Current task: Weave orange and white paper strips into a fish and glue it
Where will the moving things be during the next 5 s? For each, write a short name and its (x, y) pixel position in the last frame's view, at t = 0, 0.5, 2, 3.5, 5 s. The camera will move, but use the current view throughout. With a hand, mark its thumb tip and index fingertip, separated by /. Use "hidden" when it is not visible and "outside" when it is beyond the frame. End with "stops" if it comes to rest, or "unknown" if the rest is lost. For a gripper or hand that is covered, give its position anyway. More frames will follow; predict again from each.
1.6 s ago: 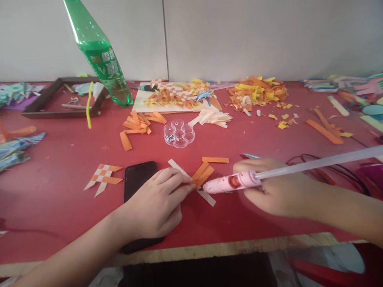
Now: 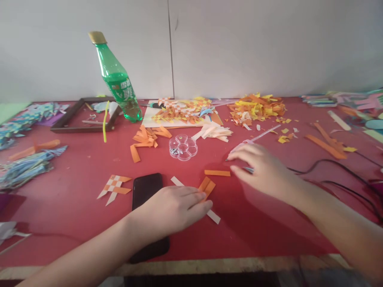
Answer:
white paper strip with orange strips attached: (204, 193) (200, 190) (198, 182) (201, 191) (202, 192)
folded orange paper strip: (217, 173) (219, 158) (226, 166) (206, 196) (206, 195)
left hand: (202, 207)/(210, 205) (200, 203)/(203, 203) (186, 184)/(194, 181) (193, 196)/(199, 194) (194, 201)/(201, 200)
right hand: (236, 163)/(231, 160) (225, 167)/(228, 171) (224, 172)/(221, 168) (217, 200)/(207, 197) (213, 203)/(208, 201)

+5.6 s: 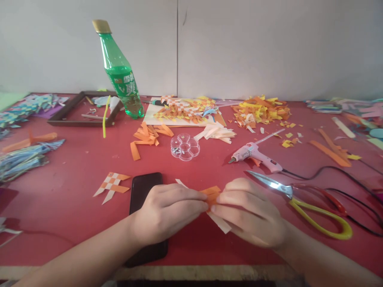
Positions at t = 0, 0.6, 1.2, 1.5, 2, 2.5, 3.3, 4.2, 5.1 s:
white paper strip with orange strips attached: (209, 199) (211, 209) (205, 208) (206, 205) (205, 206) (205, 208) (201, 197) (205, 200) (200, 197)
folded orange paper strip: (212, 201) (216, 210) (221, 218) (220, 220) (219, 221) (218, 221) (210, 207) (214, 212) hidden
left hand: (201, 210)/(208, 207) (204, 212)/(212, 204) (207, 204)/(200, 202) (207, 201)/(201, 202) (205, 198)/(201, 202) (207, 204)/(201, 208) (201, 186)/(200, 198) (190, 187)/(194, 179) (192, 187)/(196, 182)
right hand: (219, 208)/(214, 211) (218, 208)/(215, 211) (210, 196)/(210, 203) (209, 198)/(209, 206) (210, 200)/(212, 207) (209, 203)/(212, 209) (210, 196)/(219, 209) (214, 193)/(208, 194) (211, 202)/(203, 205)

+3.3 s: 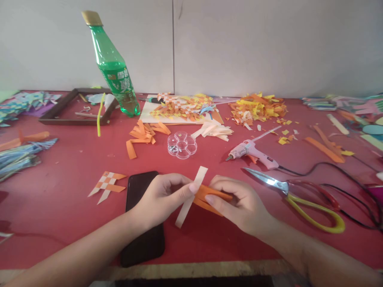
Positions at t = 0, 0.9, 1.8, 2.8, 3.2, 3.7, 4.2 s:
white paper strip with orange strips attached: (198, 195) (202, 198) (198, 195) (207, 207) (205, 212) (202, 198) (204, 199)
folded orange paper strip: (207, 205) (210, 210) hidden (211, 216) (202, 221) (199, 207) (199, 206)
left hand: (198, 184)/(197, 196) (187, 185)/(191, 177) (189, 185)/(192, 180) (195, 199)/(200, 196) (198, 203)/(196, 202) (191, 195)/(189, 197) (190, 193)/(192, 200)
right hand: (207, 194)/(216, 207) (211, 190)/(205, 192) (208, 199)/(200, 203) (208, 194)/(207, 199) (205, 197)/(205, 201) (208, 191)/(204, 183) (211, 187)/(208, 178)

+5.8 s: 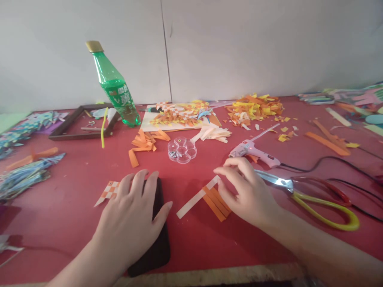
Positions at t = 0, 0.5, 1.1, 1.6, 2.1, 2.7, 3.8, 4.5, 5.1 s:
white paper strip with orange strips attached: (209, 197) (196, 198) (210, 197) (211, 196) (210, 196) (218, 202) (188, 164) (206, 190) (209, 191)
folded orange paper strip: (214, 208) (213, 208) (213, 209) (213, 209) (213, 208) (220, 218) (197, 162) (206, 204) (208, 209)
folded white paper strip: hidden hidden hidden hidden hidden (227, 151) (229, 197) (209, 213) (209, 213)
left hand: (162, 197)/(155, 175) (158, 187)/(156, 184) (161, 188)/(157, 180) (182, 202)/(192, 202) (187, 205)/(195, 204) (207, 200)/(206, 193) (183, 164)/(184, 164) (203, 182)/(206, 180) (204, 185)/(201, 179)
right hand: (223, 181)/(216, 173) (209, 202)/(200, 200) (212, 135)/(204, 137) (198, 125)/(204, 124) unknown

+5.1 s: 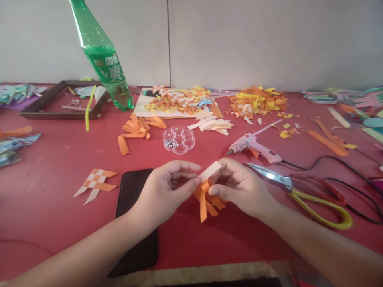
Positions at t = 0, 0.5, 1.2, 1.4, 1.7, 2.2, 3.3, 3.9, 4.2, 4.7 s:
white paper strip with orange strips attached: (206, 185) (214, 194) (211, 192) (210, 190) (211, 191) (212, 191) (211, 197) (201, 171) stops
folded orange paper strip: (203, 203) (211, 208) (211, 190) (210, 186) (202, 184) (205, 184) (206, 188) (202, 171) (203, 173) (215, 171)
left hand: (201, 178)/(199, 172) (207, 189)/(205, 178) (208, 184)/(207, 179) (206, 183)/(209, 177) (209, 188)/(212, 177) (209, 186)/(203, 180) (211, 187)/(201, 179) (198, 171)/(190, 172) (206, 178)/(194, 169) (204, 176)/(194, 171)
right hand: (207, 190)/(212, 181) (209, 190)/(213, 188) (217, 185)/(210, 188) (213, 186)/(210, 189) (211, 184)/(206, 185) (212, 184)/(210, 191) (213, 189)/(214, 196) (219, 175)/(226, 157) (223, 167)/(232, 163) (223, 169)/(227, 164)

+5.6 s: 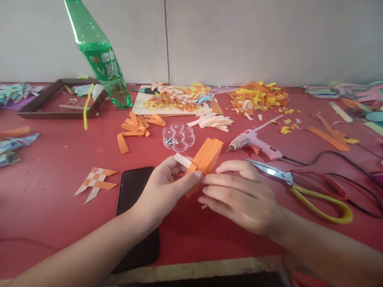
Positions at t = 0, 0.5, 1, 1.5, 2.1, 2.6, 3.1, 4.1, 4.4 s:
white paper strip with orange strips attached: (200, 162) (202, 163) (207, 168) (208, 171) (209, 173) (211, 176) (198, 171) (193, 186) (193, 185)
folded orange paper strip: (198, 183) (210, 175) (207, 186) (205, 191) (215, 180) (215, 186) (202, 179) (208, 191) (207, 187)
folded white paper strip: (205, 206) (205, 206) (205, 206) (205, 206) (205, 206) (205, 206) (205, 206) (200, 186) (202, 184)
left hand: (202, 170)/(198, 168) (205, 174)/(195, 172) (203, 173)/(199, 168) (203, 176)/(198, 173) (204, 177)/(195, 173) (210, 184)/(202, 176) (198, 171)/(189, 156) (190, 194)/(197, 199) (189, 194)/(193, 195)
right hand: (205, 197)/(205, 194) (220, 169)/(219, 181) (210, 179)/(211, 184) (210, 183)/(211, 190) (210, 184)/(222, 198) (211, 186)/(221, 201) (224, 176)/(223, 180) (207, 194)/(196, 180) (218, 196)/(205, 199)

